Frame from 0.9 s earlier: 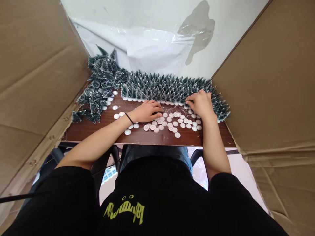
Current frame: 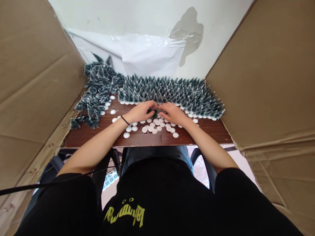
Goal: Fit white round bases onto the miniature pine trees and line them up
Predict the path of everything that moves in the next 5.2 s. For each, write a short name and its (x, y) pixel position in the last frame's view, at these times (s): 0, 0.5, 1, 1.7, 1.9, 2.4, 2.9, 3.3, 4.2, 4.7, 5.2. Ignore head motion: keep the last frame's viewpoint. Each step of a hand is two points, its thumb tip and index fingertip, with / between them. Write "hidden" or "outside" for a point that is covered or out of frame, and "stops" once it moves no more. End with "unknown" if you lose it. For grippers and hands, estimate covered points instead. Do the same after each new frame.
miniature snowy pine tree: (157, 111) (155, 114) (158, 110) (163, 113) (163, 113) (162, 109) (168, 99) (164, 103) (163, 104) (162, 103) (167, 108)
white round base: hidden hidden hidden hidden hidden hidden (156, 104) (157, 106) (157, 107) (157, 105) (165, 112)
left hand: (153, 111)/(156, 109) (153, 111)/(155, 111) (150, 108)/(150, 110) (157, 124)/(158, 123) (158, 126)/(159, 124) (160, 121)/(163, 119) (157, 104)/(159, 102) (159, 106)/(159, 104) (159, 108)/(158, 106) (158, 107)/(154, 105) (161, 117)/(166, 108)
right hand: (159, 113)/(156, 110) (156, 118)/(153, 115) (161, 108)/(158, 111) (168, 112)/(159, 112) (165, 114)/(160, 113) (165, 110)/(157, 107) (168, 101)/(167, 98) (165, 102)/(168, 100) (163, 104)/(165, 102) (165, 104)/(163, 102) (168, 105)/(166, 107)

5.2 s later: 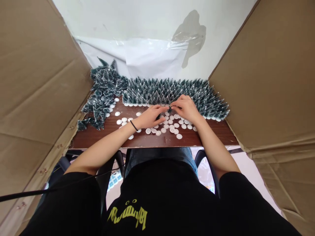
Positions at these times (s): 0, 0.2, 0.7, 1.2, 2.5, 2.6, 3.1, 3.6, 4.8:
miniature snowy pine tree: (170, 109) (170, 110) (181, 107) (183, 105) hidden hidden hidden hidden hidden
white round base: (168, 113) (168, 114) (180, 111) (182, 109) hidden hidden hidden hidden hidden
miniature snowy pine tree: hidden hidden hidden hidden (161, 114) (161, 114) (167, 106) stops
left hand: (165, 119)/(169, 110) (164, 116)/(168, 109) (163, 116)/(165, 112) (162, 115)/(164, 112) (158, 112)/(158, 112) (158, 112)/(158, 113) (164, 114)/(162, 117) (168, 130)/(171, 129) (163, 107)/(160, 115)
right hand: (171, 107)/(169, 108) (171, 108)/(169, 110) (182, 104)/(179, 109) (184, 101)/(182, 106) (161, 120)/(157, 108) (160, 121)/(156, 109) (169, 104)/(166, 103) (168, 106)/(166, 104) (170, 106)/(165, 106)

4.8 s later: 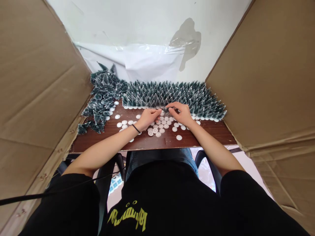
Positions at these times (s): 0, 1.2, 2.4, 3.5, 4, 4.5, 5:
miniature snowy pine tree: (165, 109) (164, 109) (177, 107) (177, 107) (176, 107) hidden hidden
white round base: (162, 112) (161, 110) (176, 111) (176, 111) (175, 111) (175, 111) hidden
left hand: (163, 109)/(160, 117) (160, 106)/(161, 112) (160, 108)/(165, 111) (160, 108)/(165, 112) (161, 108)/(165, 113) (155, 106)/(158, 112) (148, 118)/(148, 113)
right hand: (169, 108)/(165, 108) (163, 112)/(162, 107) (177, 111)/(174, 106) (176, 106)/(174, 109) (177, 106)/(175, 109) (176, 106)/(174, 107) (172, 106)/(169, 107)

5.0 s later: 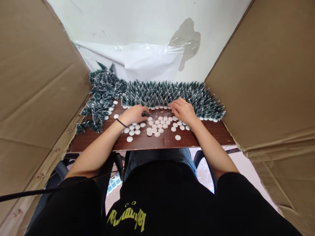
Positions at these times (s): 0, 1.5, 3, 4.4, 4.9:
miniature snowy pine tree: (146, 114) (166, 107) (164, 106) stops
white round base: hidden (158, 121) (157, 108) stops
left hand: (147, 118)/(148, 113) (159, 124)/(158, 122) (158, 109)/(159, 106) stops

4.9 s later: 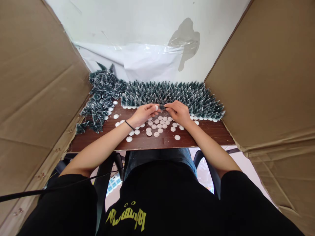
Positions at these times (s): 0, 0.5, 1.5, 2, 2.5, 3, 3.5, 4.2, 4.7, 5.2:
miniature snowy pine tree: (162, 107) (167, 105) (184, 109) (185, 107) hidden hidden hidden hidden hidden hidden
white round base: (157, 108) (161, 107) (182, 113) (183, 111) hidden hidden hidden hidden hidden hidden
miniature snowy pine tree: hidden hidden hidden hidden hidden hidden (92, 110) (158, 111) (160, 113) (167, 112)
left hand: (157, 106)/(159, 107) (159, 111)/(162, 109) (176, 119)/(178, 120) (168, 116)/(171, 117) (140, 110)/(138, 113) (111, 118)/(101, 106) (99, 110)/(97, 108) (157, 111)/(158, 108) (156, 109)/(156, 108) (153, 107)/(154, 107)
right hand: (166, 107)/(163, 107) (172, 105)/(168, 105) (187, 108)/(184, 112) (187, 107)/(184, 112) (161, 111)/(157, 111) (155, 118)/(153, 119) (156, 118)/(155, 119) (158, 113)/(154, 100) (164, 115)/(161, 112) (169, 109)/(165, 111)

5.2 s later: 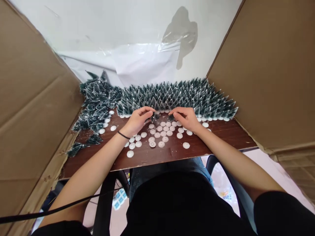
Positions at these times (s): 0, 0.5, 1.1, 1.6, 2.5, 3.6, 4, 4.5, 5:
miniature snowy pine tree: (171, 117) (167, 118) (166, 120) (166, 120) (167, 119) (195, 116) stops
white round base: hidden hidden hidden hidden (164, 123) (193, 119) (194, 121) stops
miniature snowy pine tree: (154, 118) (156, 132) hidden hidden (158, 130) stops
left hand: (154, 114)/(155, 114) (162, 125)/(162, 130) (164, 131)/(164, 129) (164, 131)/(165, 129) (162, 123)/(164, 127) (191, 123)/(197, 123) (193, 129)/(195, 125) (192, 125)/(193, 126) (188, 124)/(193, 124)
right hand: (172, 114)/(168, 116) (168, 116)/(167, 117) (166, 117)/(165, 118) (166, 117)/(165, 119) (168, 120)/(168, 119) (199, 114)/(194, 115) (201, 114)/(195, 117) (201, 118)/(194, 120) (198, 117)/(195, 116)

